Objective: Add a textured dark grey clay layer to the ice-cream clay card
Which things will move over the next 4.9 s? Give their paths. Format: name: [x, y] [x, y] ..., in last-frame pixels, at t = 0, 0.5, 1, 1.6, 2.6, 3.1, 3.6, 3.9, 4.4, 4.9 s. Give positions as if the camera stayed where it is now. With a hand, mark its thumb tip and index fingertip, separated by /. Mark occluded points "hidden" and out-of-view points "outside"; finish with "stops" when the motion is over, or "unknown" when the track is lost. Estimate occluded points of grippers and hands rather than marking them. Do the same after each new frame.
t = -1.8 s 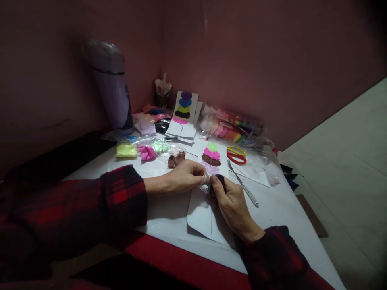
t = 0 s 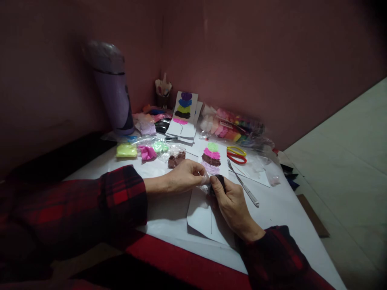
left hand: [211, 181]/[203, 183] [209, 181]/[204, 183] [209, 180]/[200, 182] [210, 180]/[201, 182] [210, 176]/[203, 180] [209, 167]/[205, 170] [208, 178]/[211, 176] [206, 174]/[209, 174] [207, 175]/[215, 171] [214, 178]/[215, 174]
right hand: [211, 177]/[215, 194] [212, 178]/[216, 195] [212, 177]/[216, 194] [211, 177]/[216, 194] [215, 173]/[217, 192] [223, 168]/[218, 186] [222, 170]/[215, 187] [221, 169]/[215, 182] [219, 170]/[217, 187] [219, 171]/[216, 186]

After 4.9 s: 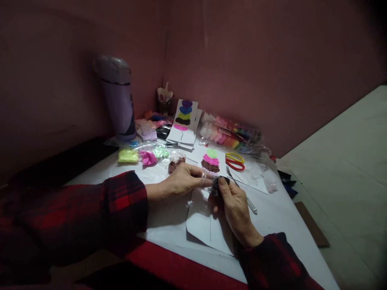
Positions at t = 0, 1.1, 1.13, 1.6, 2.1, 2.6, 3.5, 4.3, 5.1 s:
clear bag of dark grey clay: [218, 184] [213, 180] [213, 180] [219, 184] [226, 193] [222, 185] [220, 186] [222, 184] [220, 176]
left hand: [214, 185]/[215, 181] [205, 179]/[211, 183] [205, 180]/[211, 184] [210, 186]/[208, 188] [216, 196]/[214, 207] [225, 188]/[221, 186] [215, 186]/[216, 191] [218, 184]/[220, 186] [216, 175]/[220, 174]
right hand: [219, 178]/[215, 193] [219, 185]/[220, 188] [214, 187]/[216, 190] [213, 196]/[210, 209] [212, 202]/[208, 208] [224, 179]/[221, 191] [220, 180]/[217, 199] [222, 180]/[222, 192] [223, 181]/[214, 198]

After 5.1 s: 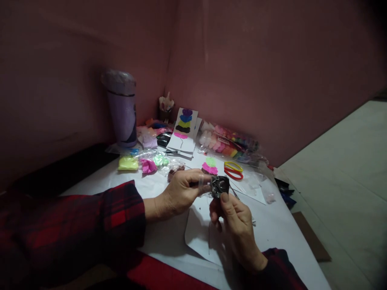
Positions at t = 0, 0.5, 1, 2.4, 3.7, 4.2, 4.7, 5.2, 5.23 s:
clear bag of dark grey clay: [219, 187] [222, 189] [222, 190] [221, 194] [221, 195] [222, 193] [225, 190] [233, 188] [233, 188]
left hand: [215, 186]/[219, 186] [219, 194]/[218, 195] [221, 193]/[218, 195] [220, 189]/[217, 196] [213, 200]/[214, 207] [217, 193]/[213, 197] [212, 176]/[204, 186] [202, 179]/[205, 178] [203, 178]/[206, 178]
right hand: [222, 192]/[213, 209] [223, 194]/[216, 207] [219, 196]/[215, 209] [226, 189]/[218, 203] [219, 190]/[215, 208] [221, 188]/[216, 205] [230, 184]/[224, 198] [240, 183]/[230, 193] [240, 183]/[231, 193]

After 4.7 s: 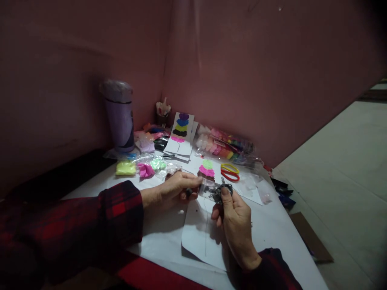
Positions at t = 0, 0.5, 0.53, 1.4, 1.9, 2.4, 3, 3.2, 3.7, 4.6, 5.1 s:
clear bag of dark grey clay: [220, 192] [227, 190] [227, 190] [231, 189] [229, 189] [226, 190] [226, 190] [226, 190] [226, 191] [219, 193] [212, 206]
small piece of dark grey clay: [189, 192] [191, 186] [192, 186] [202, 183] [195, 182] [192, 188] [191, 188] [191, 186] [196, 188] hidden hidden
left hand: [206, 179]/[199, 188] [197, 182]/[200, 180] [198, 181]/[202, 180] [203, 182]/[207, 179] [197, 175]/[199, 178] [198, 180]/[205, 177] [197, 181]/[204, 180] [198, 176]/[204, 179] [205, 182]/[205, 182] [211, 191]/[200, 193] [208, 196]/[207, 195]
right hand: [224, 186]/[219, 199] [233, 184]/[225, 194] [233, 184]/[226, 195] [238, 185]/[231, 198] [236, 184]/[228, 195] [235, 185]/[225, 194] [235, 184]/[225, 194] [235, 185]/[225, 196] [235, 185]/[226, 195] [225, 187]/[221, 198] [213, 196]/[213, 192]

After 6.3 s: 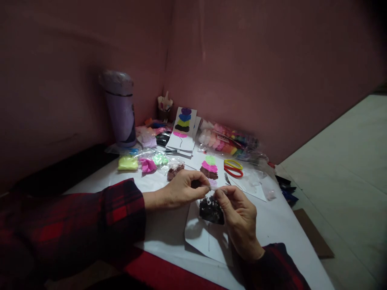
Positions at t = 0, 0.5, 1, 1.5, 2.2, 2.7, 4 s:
clear bag of dark grey clay: [211, 208] [207, 211] [210, 206] [208, 212] [206, 201] [173, 149] [175, 156]
left hand: [209, 189]/[208, 191] [211, 191]/[208, 193] [211, 187]/[206, 188] [214, 191]/[208, 191] [212, 179]/[203, 182] [172, 141]/[172, 138] [211, 199]/[212, 196]
right hand: [218, 191]/[217, 195] [214, 191]/[214, 198] [219, 189]/[218, 198] [215, 190]/[215, 196] [223, 184]/[219, 189] [236, 179]/[227, 182] [234, 182]/[226, 185]

